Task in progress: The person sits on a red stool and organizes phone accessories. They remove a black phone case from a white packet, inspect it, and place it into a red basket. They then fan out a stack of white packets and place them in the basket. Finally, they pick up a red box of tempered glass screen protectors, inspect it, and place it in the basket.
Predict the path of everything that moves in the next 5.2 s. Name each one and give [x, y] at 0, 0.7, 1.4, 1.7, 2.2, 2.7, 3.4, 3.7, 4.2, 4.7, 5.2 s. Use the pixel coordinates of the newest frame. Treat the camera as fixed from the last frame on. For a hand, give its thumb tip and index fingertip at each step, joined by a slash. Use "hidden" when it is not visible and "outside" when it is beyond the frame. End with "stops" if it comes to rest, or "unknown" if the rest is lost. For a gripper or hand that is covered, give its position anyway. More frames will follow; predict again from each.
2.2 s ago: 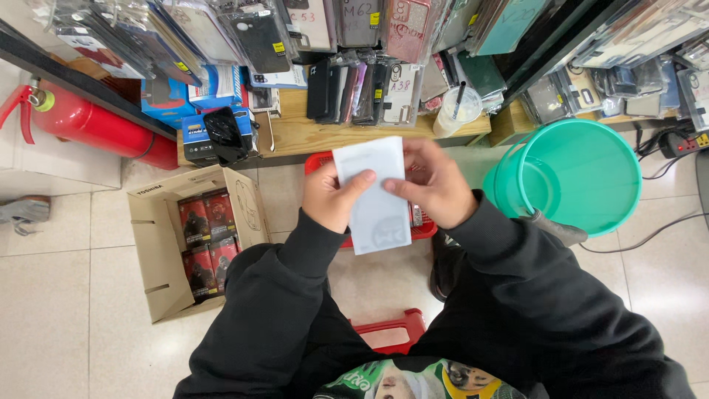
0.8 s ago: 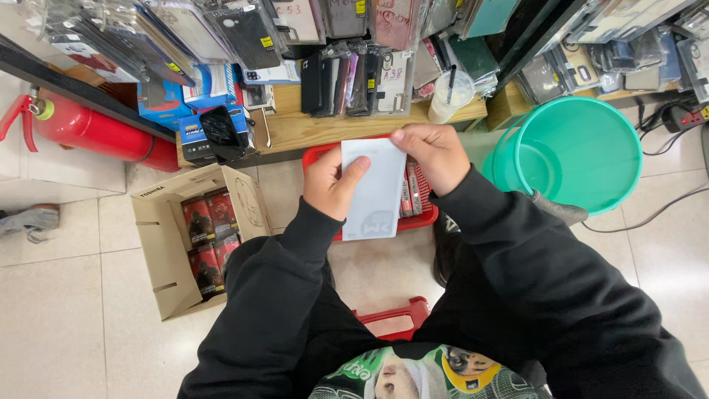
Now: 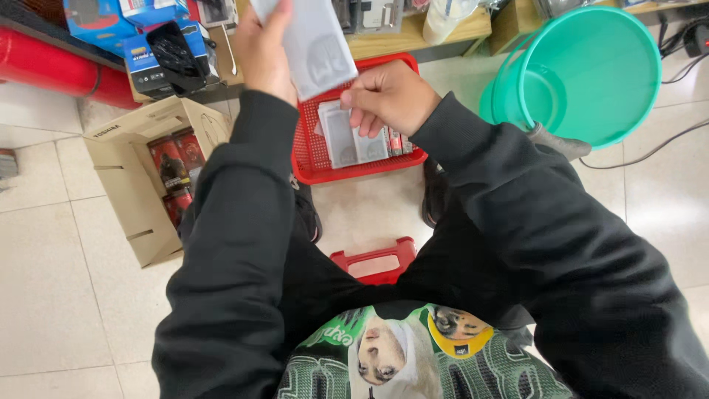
white screen protector packet: [307, 35] [334, 122] stops
white screen protector packet: [371, 142] [371, 142] [368, 141] [353, 142] [353, 4] [328, 102] [315, 104] [374, 161] [383, 183] [379, 164] [359, 137]
black glass screen protector: hidden hidden hidden hidden hidden hidden outside [383, 47] [422, 22] [391, 54] [348, 111]
left hand: [285, 5]/outside [327, 134]/[315, 125] [360, 134]/[344, 136] [351, 139]/[343, 141] [336, 10]/outside [266, 27]/outside [279, 33]/[340, 32] [364, 91]/[423, 97] [396, 137]/[431, 126] [345, 50]/[427, 66] [314, 55]/[377, 45]
right hand: [342, 96]/[349, 119] [457, 71]/[448, 79] [447, 76]/[442, 78] [456, 82]/[448, 83] [375, 62]/[381, 65] [333, 142]/[337, 154] [366, 63]/[352, 54] [416, 54]/[339, 4] outside outside [382, 8]/[336, 20]

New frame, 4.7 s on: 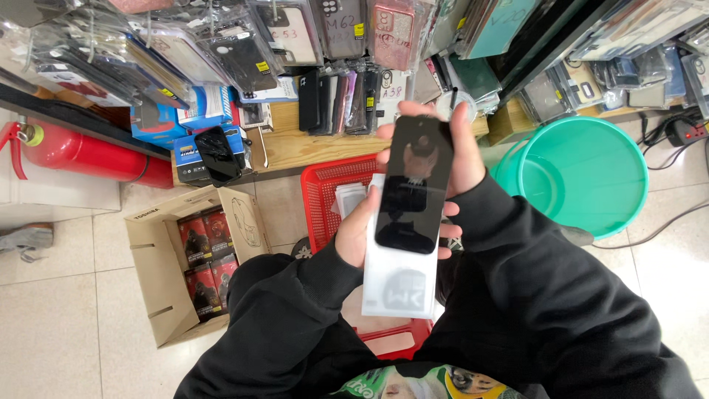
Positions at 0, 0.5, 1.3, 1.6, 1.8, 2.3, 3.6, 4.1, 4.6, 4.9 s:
white screen protector packet: [400, 259] [378, 234] [348, 214] [322, 204] [320, 203] [367, 251] [352, 228] [369, 243] [334, 215] [360, 236]
black glass screen protector: [414, 184] [378, 230] [344, 207] [321, 198] [319, 197] [364, 247] [349, 218] [371, 237] [329, 204] [360, 228]
left hand: [376, 182]/[445, 193] [350, 185]/[402, 177] [296, 168]/[351, 143] [270, 156]/[324, 128] [267, 156]/[322, 132] [325, 194]/[379, 189] [303, 173]/[353, 149] [339, 185]/[386, 171] [279, 169]/[327, 136] [314, 178]/[370, 161]
right hand: [467, 108]/[401, 110] [410, 160]/[369, 158] [360, 262]/[330, 205] [354, 303]/[314, 259] [354, 323]/[310, 278] [388, 304]/[341, 258] [365, 272]/[326, 226] [398, 224]/[363, 164] [355, 318]/[312, 275] [369, 273]/[327, 222]

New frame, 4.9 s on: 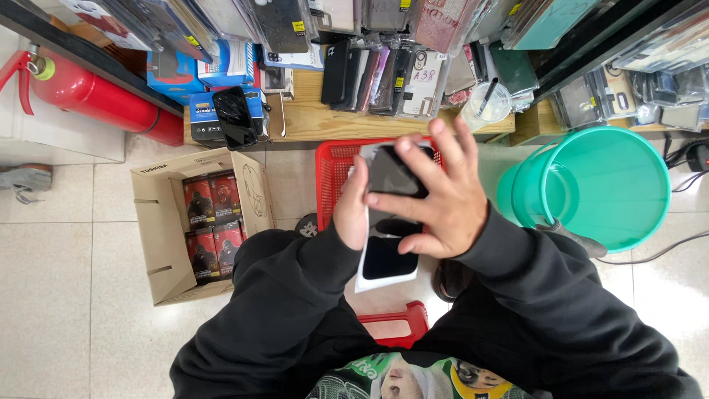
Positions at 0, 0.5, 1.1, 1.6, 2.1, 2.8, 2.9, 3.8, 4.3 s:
white screen protector packet: [388, 219] [397, 228] [398, 215] [359, 181] [328, 172] [340, 187] [340, 190] [343, 195] [352, 195]
black glass screen protector: [395, 211] [409, 221] [397, 201] [359, 175] [323, 157] [342, 168] [347, 168] [326, 167] [351, 174]
left hand: [357, 152]/[414, 142] [390, 169]/[438, 154] [356, 145]/[423, 147] [320, 127]/[368, 126] [271, 117]/[324, 102] [280, 129]/[306, 92] [285, 128]/[307, 93] [265, 127]/[299, 93] [293, 130]/[315, 92]
right hand: [405, 258]/[366, 200] [427, 230]/[405, 154] [460, 198]/[429, 126] [428, 242]/[390, 177] [423, 267]/[378, 208] [397, 291]/[361, 241] [399, 290]/[365, 240] [413, 271]/[385, 214] [403, 301]/[367, 250]

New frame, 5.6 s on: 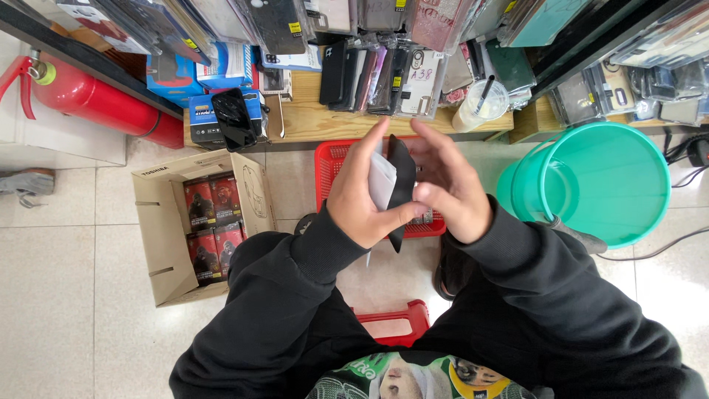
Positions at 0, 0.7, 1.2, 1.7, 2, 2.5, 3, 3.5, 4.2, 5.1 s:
white screen protector packet: [380, 186] [345, 162] [366, 174] [367, 174] [364, 172] [367, 175] [368, 173] [368, 174] [389, 168] [386, 201]
black glass screen protector: [400, 188] [447, 174] [447, 178] [446, 172] [445, 175] [444, 176] [436, 185] [437, 185] [454, 175] [460, 168]
left hand: [427, 206]/[383, 119] [330, 146]/[323, 179] [361, 151]/[342, 181] [365, 153]/[342, 178] [365, 151]/[344, 177] [367, 153]/[345, 178] [369, 153]/[362, 164] [368, 153]/[365, 160] [384, 169]/[365, 184] [390, 170]/[395, 158]
right hand: [411, 189]/[411, 123] [501, 128]/[443, 104] [501, 141]/[434, 114] [499, 127]/[417, 122] [497, 130]/[420, 118] [496, 129]/[414, 127] [483, 142]/[427, 115] [484, 144]/[430, 113] [493, 174]/[476, 93] [510, 141]/[490, 80]

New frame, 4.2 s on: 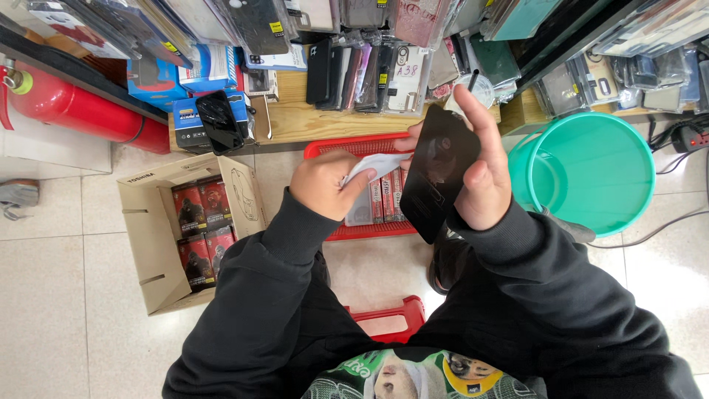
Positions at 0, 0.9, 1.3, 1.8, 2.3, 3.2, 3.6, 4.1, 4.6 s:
white screen protector packet: [377, 167] [374, 200] [370, 196] [373, 194] [382, 192] [371, 179] [374, 184] [383, 206] [383, 207]
black glass screen protector: [439, 173] [445, 165] [465, 139] [428, 179] [434, 176] [446, 138] [435, 147] [397, 153] hidden
left hand: [371, 169]/[353, 184] [377, 169]/[382, 157] [378, 166]/[379, 169] [381, 170]/[384, 168] [384, 171]/[389, 168] [380, 171]/[384, 170] [391, 177]/[396, 172] [380, 168]/[370, 186] [374, 167]/[376, 171]
right hand: [476, 171]/[459, 90] [493, 137]/[473, 77] [532, 109]/[508, 67] [456, 132]/[428, 104] [477, 121]/[432, 103] [509, 98]/[498, 98] [495, 107]/[502, 93] [401, 165]/[399, 130] [397, 180]/[393, 157]

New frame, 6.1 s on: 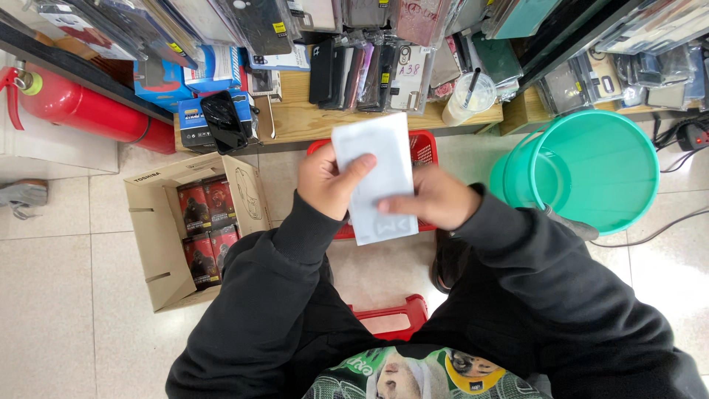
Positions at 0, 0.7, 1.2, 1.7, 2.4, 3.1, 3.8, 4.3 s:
white screen protector packet: [376, 178] [367, 172] [390, 190] [384, 201] [347, 135] [342, 142] [361, 197] [366, 200]
left hand: [373, 158]/[362, 169] [367, 161]/[358, 172] [394, 167]/[377, 183] [376, 158]/[376, 178] [289, 106]/[301, 103] [333, 156]/[333, 140] [361, 205]/[349, 199] [359, 204]/[349, 198]
right hand: [378, 204]/[380, 202] [367, 220]/[374, 234] [413, 157]/[402, 179] [406, 153]/[405, 164] [375, 188]/[377, 212] [441, 172]/[450, 195] [429, 222]/[416, 196] [423, 227]/[412, 203]

